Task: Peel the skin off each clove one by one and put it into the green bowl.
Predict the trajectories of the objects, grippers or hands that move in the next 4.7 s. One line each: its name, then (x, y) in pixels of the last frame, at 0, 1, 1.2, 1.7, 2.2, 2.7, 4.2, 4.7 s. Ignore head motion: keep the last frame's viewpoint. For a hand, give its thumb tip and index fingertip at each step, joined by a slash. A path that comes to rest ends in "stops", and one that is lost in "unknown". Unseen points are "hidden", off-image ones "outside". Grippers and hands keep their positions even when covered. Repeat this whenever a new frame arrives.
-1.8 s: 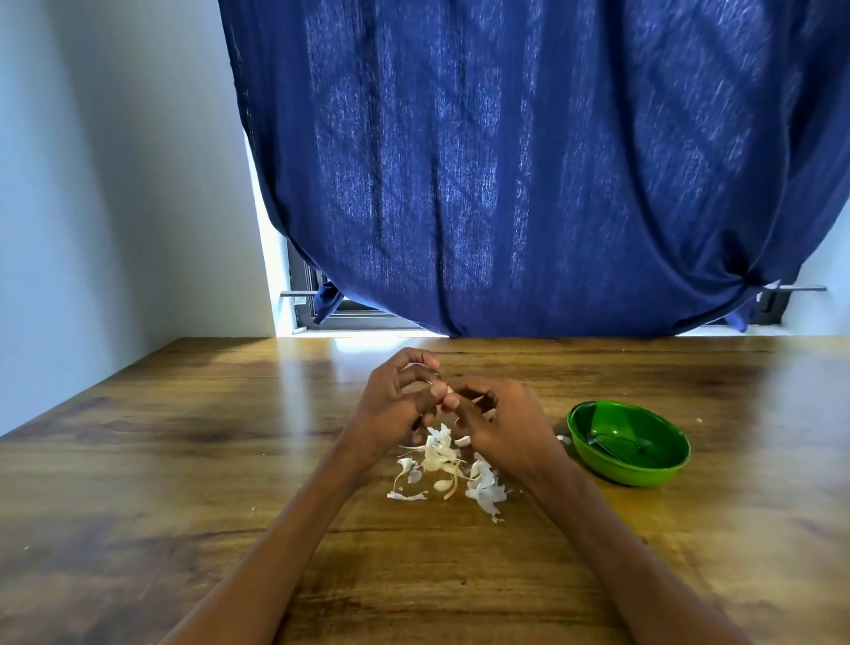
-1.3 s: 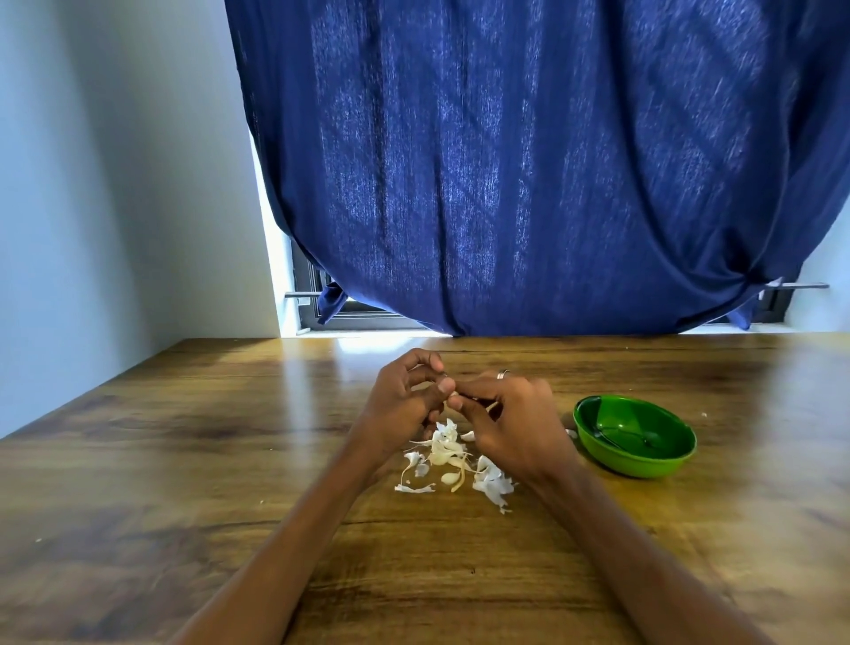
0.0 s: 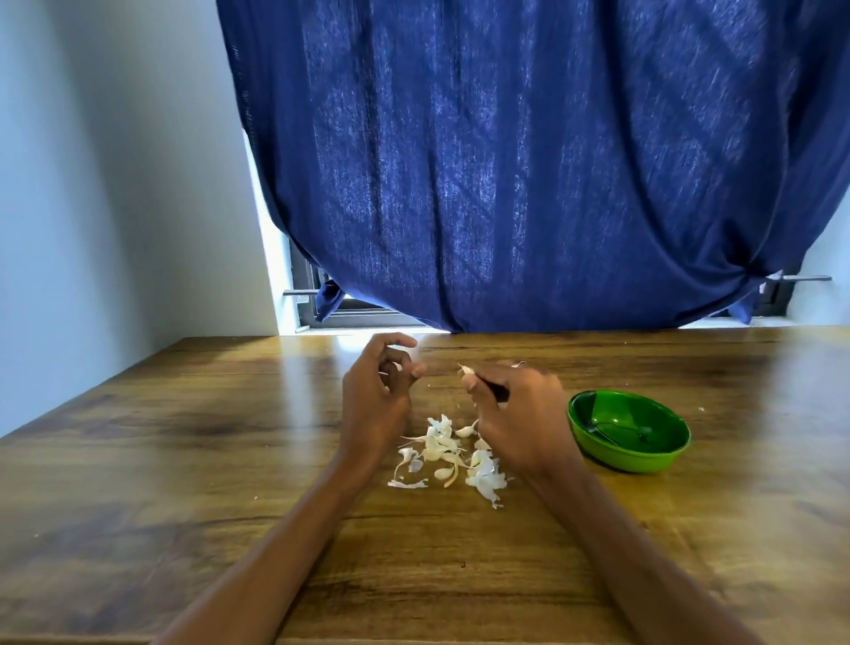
left hand: (417, 364)/(414, 347) (461, 387)/(453, 374) (461, 382)/(453, 370) (461, 376)/(451, 369) (460, 375)/(448, 362) (458, 377)/(450, 366) (454, 378)/(454, 378) (451, 382)/(453, 380)
right hand: (467, 374)/(461, 387) (456, 380)/(452, 367) (456, 376)/(456, 365) (454, 380)/(452, 377) (460, 372)/(460, 364) (461, 372)/(451, 374) (454, 379)/(452, 374) (452, 378)/(444, 373)

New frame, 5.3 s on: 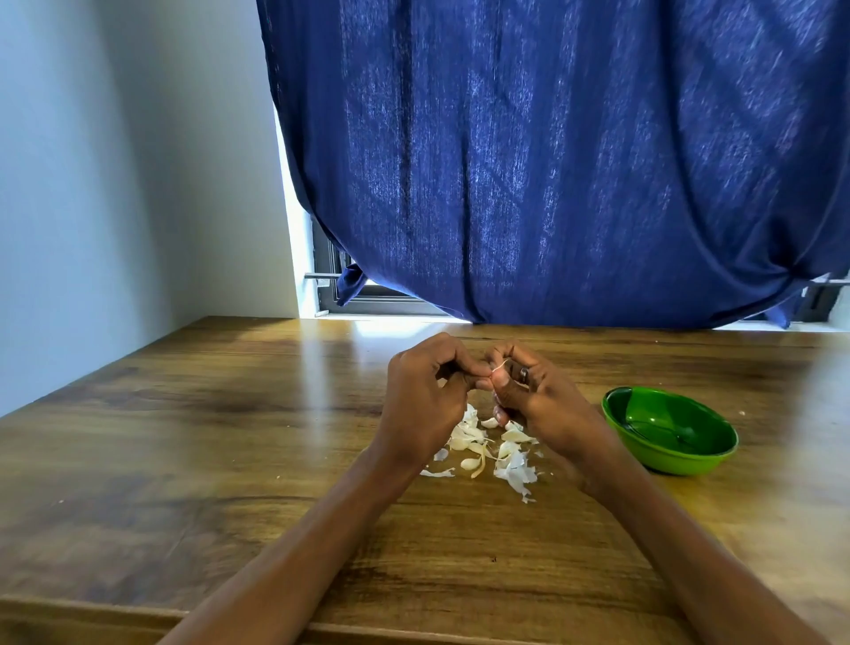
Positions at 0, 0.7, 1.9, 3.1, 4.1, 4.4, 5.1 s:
small garlic clove: (493, 371) (493, 360) (490, 362) (472, 344) (483, 352) (475, 356) (464, 344)
left hand: (477, 372)/(485, 370) (487, 361)/(488, 351) (483, 368)/(491, 359) (467, 361)/(472, 344) (479, 358)/(484, 347) (470, 355)/(477, 345) (461, 350)/(469, 339)
right hand: (484, 371)/(473, 365) (491, 360)/(491, 354) (491, 364)/(491, 365) (480, 369)/(483, 348) (485, 357)/(485, 358) (477, 361)/(477, 366) (475, 391)/(469, 389)

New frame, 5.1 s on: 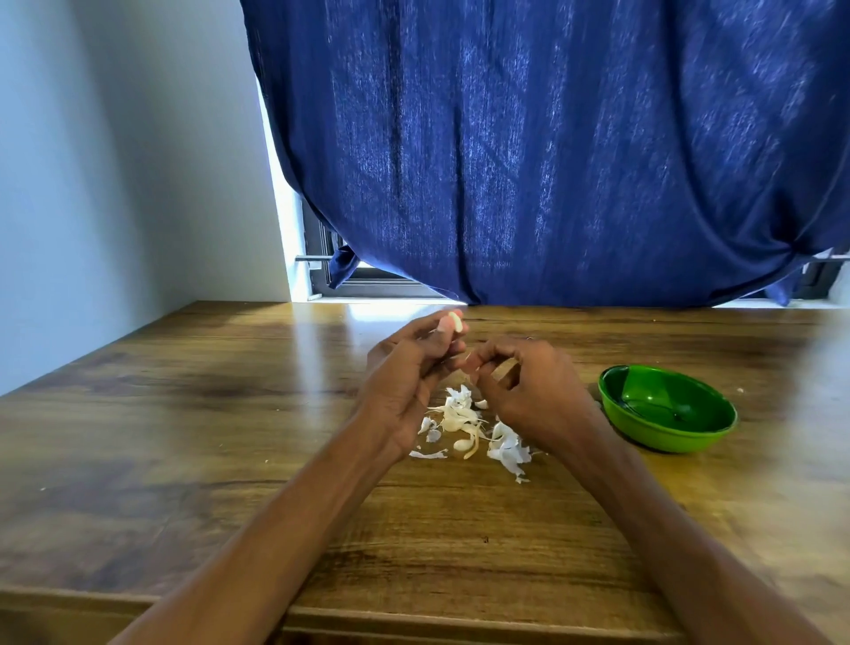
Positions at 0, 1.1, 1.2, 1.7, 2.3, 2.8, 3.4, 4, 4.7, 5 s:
small garlic clove: (456, 323) (472, 328) (473, 330) (477, 330) (476, 334) stops
left hand: (452, 329)/(461, 318) (473, 338)/(469, 327) (476, 339)/(470, 330) (485, 343)/(475, 336) (483, 345)/(476, 345) (487, 345)/(473, 345) (484, 351)/(471, 348) (483, 346)/(472, 345) (478, 349)/(472, 347) (476, 342)/(470, 345)
right hand: (467, 371)/(461, 369) (475, 346)/(478, 330) (481, 342)/(482, 331) (475, 345)/(480, 333) (472, 345)/(480, 334) (471, 347)/(478, 337) (469, 351)/(479, 341) (470, 347)/(480, 339) stops

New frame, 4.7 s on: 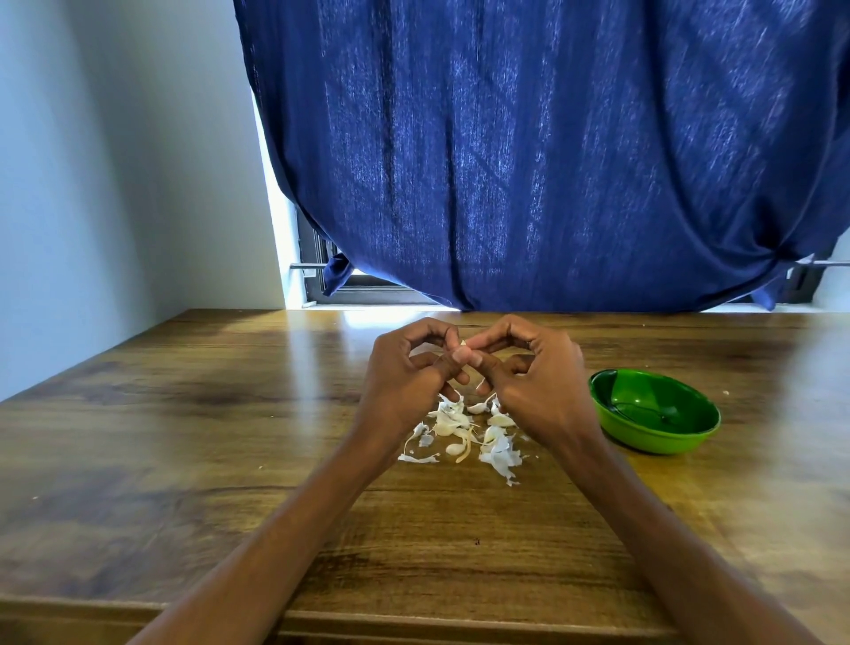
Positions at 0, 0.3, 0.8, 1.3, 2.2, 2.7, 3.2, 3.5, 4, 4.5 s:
small garlic clove: (462, 344) (462, 341) (465, 342) (464, 344) (464, 346) (462, 344) (462, 340) (465, 337) (467, 334) (476, 334)
left hand: (469, 354)/(463, 353) (467, 348)/(461, 350) (467, 351)/(463, 349) (468, 352)/(462, 350) (466, 355)/(464, 355) (463, 350)/(463, 355) (458, 341)/(450, 329) (456, 337)/(443, 322) (459, 332)/(444, 308) (465, 335)/(458, 310)
right hand: (460, 355)/(467, 348) (459, 348)/(468, 344) (464, 352)/(469, 345) (464, 355)/(466, 348) (463, 357)/(468, 351) (460, 357)/(470, 351) (460, 349)/(471, 335) (466, 346)/(473, 331) (472, 342)/(475, 328) (473, 342)/(478, 333)

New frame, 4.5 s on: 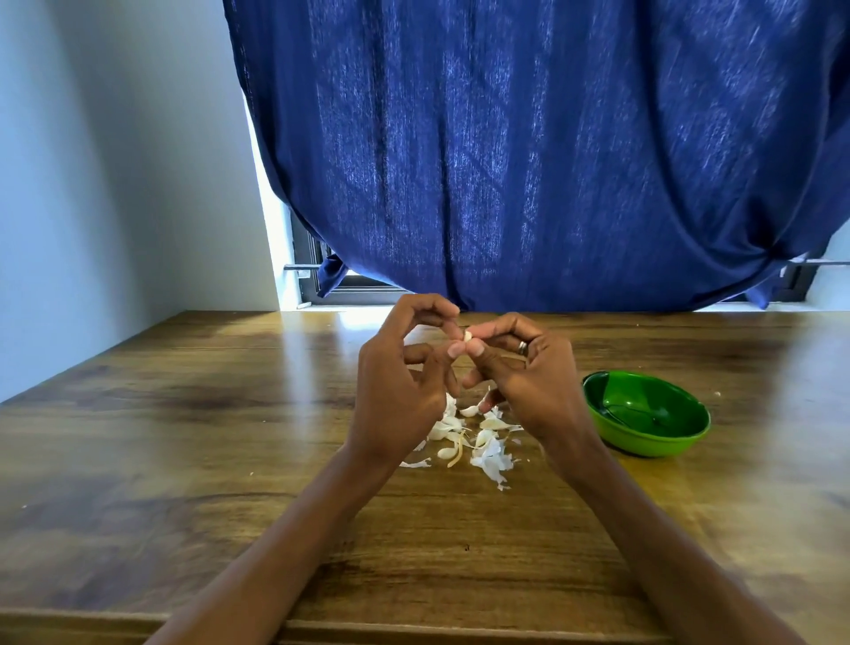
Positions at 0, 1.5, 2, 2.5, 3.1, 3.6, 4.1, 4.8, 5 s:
small garlic clove: (467, 338) (450, 355) (459, 345) (458, 343) (456, 358) (456, 364) (457, 361) (463, 345) (464, 343)
left hand: (456, 340)/(450, 315) (453, 359)/(430, 350) (457, 346)/(449, 326) (456, 342)/(429, 326) (455, 350)/(449, 336) (453, 361)/(439, 355) (447, 355)/(444, 346) (461, 347)/(437, 323) (459, 346)/(431, 324)
right hand: (465, 346)/(470, 337) (444, 359)/(461, 357) (453, 346)/(464, 344) (456, 349)/(459, 337) (457, 361)/(455, 357) (460, 371)/(462, 363) (467, 363)/(466, 362) (460, 351)/(468, 346) (458, 351)/(465, 344)

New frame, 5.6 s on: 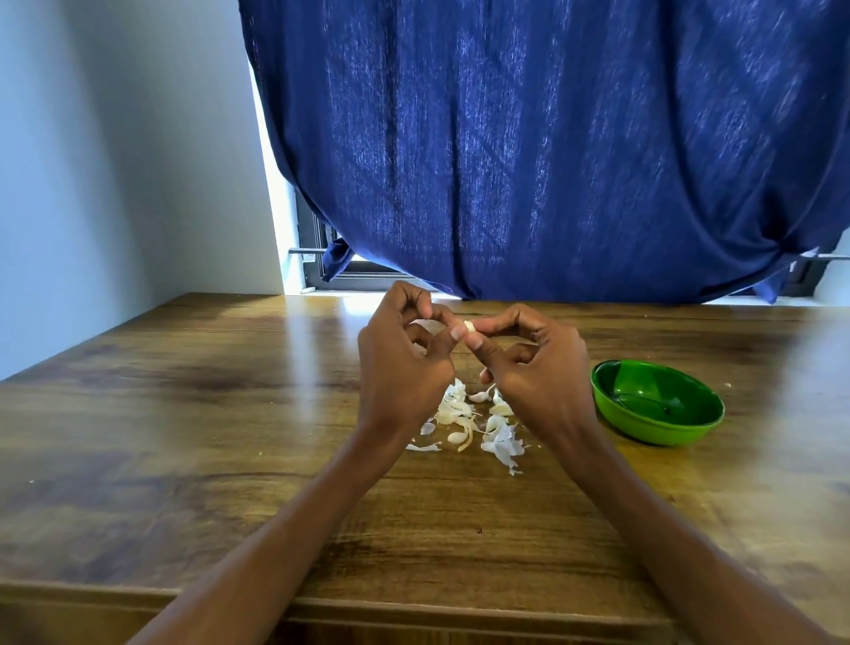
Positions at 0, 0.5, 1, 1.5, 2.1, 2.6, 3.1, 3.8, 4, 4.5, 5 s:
small garlic clove: (469, 327) (464, 325) (464, 324) (473, 318) (498, 301) (496, 304) (478, 323) (472, 340) (469, 342) (469, 334) (474, 315)
left hand: (459, 328)/(428, 319) (449, 326)/(429, 324) (439, 329)/(434, 329) (448, 328)/(442, 329) (487, 347)/(477, 326) (465, 310)/(461, 293) (472, 317)/(466, 288) (451, 350)/(474, 317) (446, 356)/(470, 321) (444, 346)/(468, 317) (441, 334)/(460, 305)
right hand: (464, 333)/(474, 329) (467, 335)/(465, 322) (469, 333)/(460, 326) (478, 323)/(464, 320) (503, 302)/(484, 299) (495, 314)/(485, 307) (478, 331)/(477, 321) (474, 339)/(471, 332) (470, 344)/(468, 338) (471, 338)/(471, 339) (480, 323)/(470, 318)

